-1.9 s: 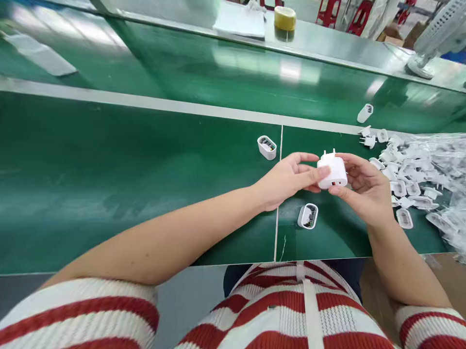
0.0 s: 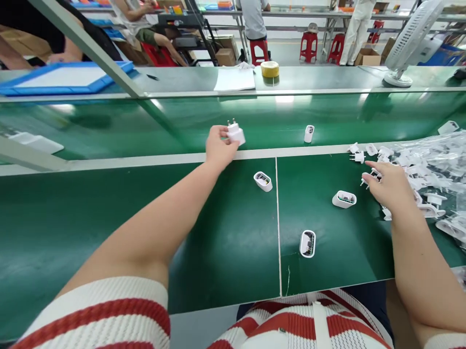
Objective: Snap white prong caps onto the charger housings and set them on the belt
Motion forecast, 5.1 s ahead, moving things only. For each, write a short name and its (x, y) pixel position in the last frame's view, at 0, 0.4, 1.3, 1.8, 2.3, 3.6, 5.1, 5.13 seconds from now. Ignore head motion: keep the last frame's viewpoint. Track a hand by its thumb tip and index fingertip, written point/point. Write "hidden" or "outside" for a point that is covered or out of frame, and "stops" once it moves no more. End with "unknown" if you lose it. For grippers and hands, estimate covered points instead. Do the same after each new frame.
white two-prong charger: (236, 135) (208, 140) stops
white charger housing: (309, 134) (309, 134) (297, 211) (288, 214) stops
white prong cap: hidden (371, 168) (344, 192) (301, 207) (285, 211) stops
left hand: (248, 137)/(233, 129) (281, 132)/(268, 114) (303, 210)/(303, 194) (306, 213)/(306, 201) (303, 212)/(306, 200) stops
right hand: (367, 174)/(366, 165) (362, 169)/(362, 162) (352, 180)/(336, 181) (316, 198)/(320, 192) (305, 201)/(299, 200) (303, 200)/(294, 202) (303, 201)/(298, 199) (303, 201)/(298, 199)

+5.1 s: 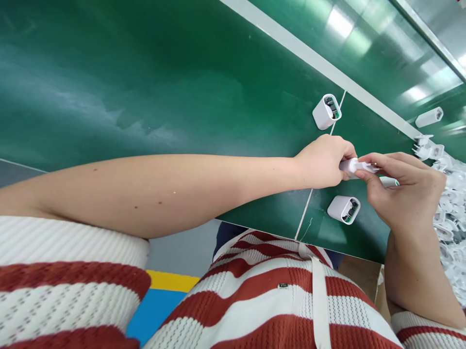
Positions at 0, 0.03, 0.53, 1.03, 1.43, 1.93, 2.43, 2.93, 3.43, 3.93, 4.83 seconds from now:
white charger housing: (347, 169) (347, 168) (360, 168) (315, 20) outside stops
white prong cap: (360, 166) (360, 166) (379, 163) (320, 2) outside stops
white charger housing: (326, 111) (326, 111) (326, 111) (326, 111) (326, 111) (361, 159) (360, 157) (354, 155) stops
white prong cap: hidden hidden hidden (452, 208) outside (453, 186) (378, 155) (368, 153) stops
left hand: (346, 175)/(355, 170) (346, 175)/(355, 170) (353, 173)/(374, 157) (318, 32)/(320, 9) (320, 121)/(328, 62) (340, 167)/(360, 140) (351, 170)/(354, 159) (351, 166)/(354, 160) (349, 166)/(353, 160) (348, 166)/(354, 161) (350, 166)/(364, 150)
right hand: (363, 167)/(359, 162) (363, 167)/(359, 162) (378, 185)/(438, 152) (405, 198)/(404, 195) (455, 187)/(438, 186) (432, 176)/(403, 161) (366, 159)/(367, 148) (366, 155)/(367, 146) (365, 155)/(365, 146) (367, 155)/(363, 149) (364, 154)/(360, 148)

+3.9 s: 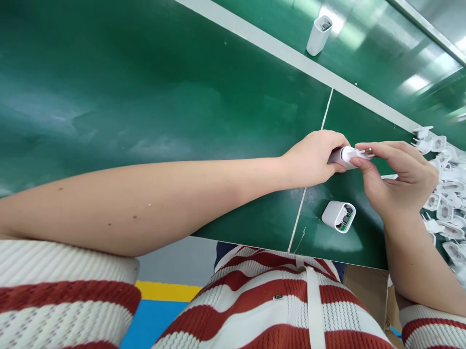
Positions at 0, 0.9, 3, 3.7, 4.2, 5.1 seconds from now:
white charger housing: (340, 157) (336, 159) outside stops
white charger housing: (319, 35) (319, 35) (388, 181) (379, 174) (369, 170) (365, 170)
white prong cap: hidden hidden hidden (403, 169) (372, 170) (370, 167)
left hand: (342, 167)/(348, 161) (345, 167)/(357, 149) (348, 178)/(355, 167) (356, 179)/(360, 169) (357, 178)/(360, 170) (352, 176)/(359, 168)

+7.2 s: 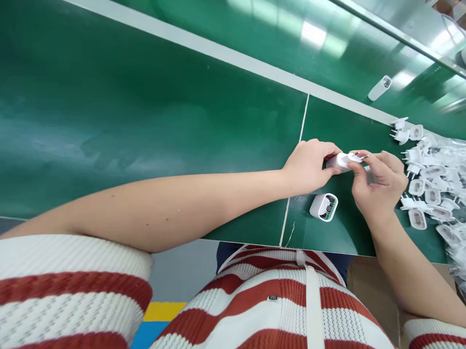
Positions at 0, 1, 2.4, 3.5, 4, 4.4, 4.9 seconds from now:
white charger housing: (336, 163) (294, 53) outside stops
white prong cap: (349, 159) (294, 39) outside stops
white charger housing: (379, 88) (379, 88) (346, 155) (341, 161) stops
white prong cap: hidden (404, 161) (377, 156) (352, 159) (349, 160) (347, 158) (345, 155)
left hand: (340, 170)/(343, 161) (287, 68)/(280, 53) (341, 165)/(341, 153) (344, 172)/(341, 161) (343, 173)/(341, 163) (342, 171)/(341, 162) (344, 172)/(349, 156)
right hand: (354, 158)/(350, 155) (404, 160)/(405, 154) (391, 154)/(386, 150) (358, 160)/(358, 149) (355, 158)/(345, 153) (355, 157)/(345, 153) (358, 162)/(380, 123)

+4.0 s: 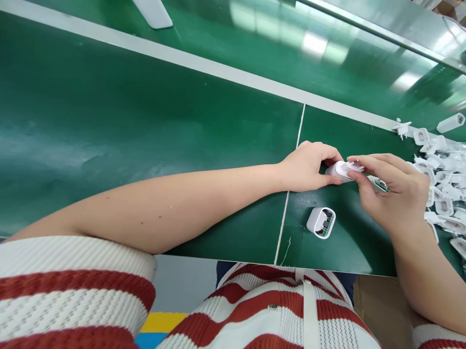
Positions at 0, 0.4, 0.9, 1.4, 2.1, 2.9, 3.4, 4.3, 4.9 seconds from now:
white charger housing: (336, 172) (336, 173) (360, 175) (313, 26) outside stops
white prong cap: (349, 169) (348, 168) (365, 167) (317, 1) outside stops
white charger housing: (451, 123) (451, 123) (451, 123) (451, 123) outside (348, 184) (327, 191) (310, 195) (332, 104)
white prong cap: hidden hidden hidden (439, 169) outside hidden (338, 205) (315, 199) (345, 88)
left hand: (342, 183)/(340, 173) (342, 181)/(340, 171) (343, 182)/(348, 165) (300, 50)/(283, 39) (397, 95)/(402, 88) (335, 188)/(334, 173) (335, 189)/(334, 175) (335, 187)/(331, 177) (326, 117)/(321, 104)
right hand: (354, 169)/(343, 164) (354, 167)/(343, 163) (357, 172)/(378, 131) (397, 170)/(395, 168) (465, 145)/(455, 138) (363, 177)/(368, 166) (345, 171)/(342, 161) (341, 170)/(333, 168) (417, 150)/(421, 131)

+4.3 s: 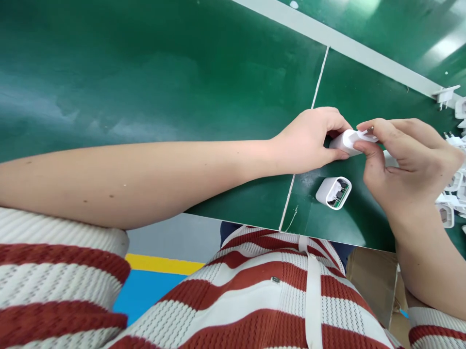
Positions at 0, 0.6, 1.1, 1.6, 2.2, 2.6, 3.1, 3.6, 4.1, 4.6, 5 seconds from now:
white charger housing: (342, 144) (369, 40) outside outside outside outside outside hidden hidden hidden hidden
white charger housing: (333, 192) (333, 192) (333, 192) (334, 178) (341, 165) (340, 150) (339, 154) (331, 157) (330, 156) (336, 151) (341, 153)
white prong cap: hidden (457, 95) (457, 95) (455, 93) outside hidden (426, 146) (360, 144) (345, 146) (352, 140) (370, 129)
left hand: (352, 158)/(350, 146) (354, 68)/(350, 50) (341, 6)/outside (329, 196)/(342, 175) (339, 176)/(346, 162) (337, 166)/(345, 140) (339, 167)/(342, 152) (338, 167)/(344, 154) (342, 165)/(344, 160) (346, 163)/(345, 156) (348, 154)/(356, 147)
right hand: (367, 135)/(357, 132) (463, 122)/outside (403, 124)/(411, 105) (418, 108)/(448, 83) (459, 85)/(463, 89) (456, 110)/(392, 115) (374, 159)/(377, 148) (350, 160)/(350, 142) (353, 159)/(348, 149) (354, 149)/(356, 140) (362, 136)/(364, 134)

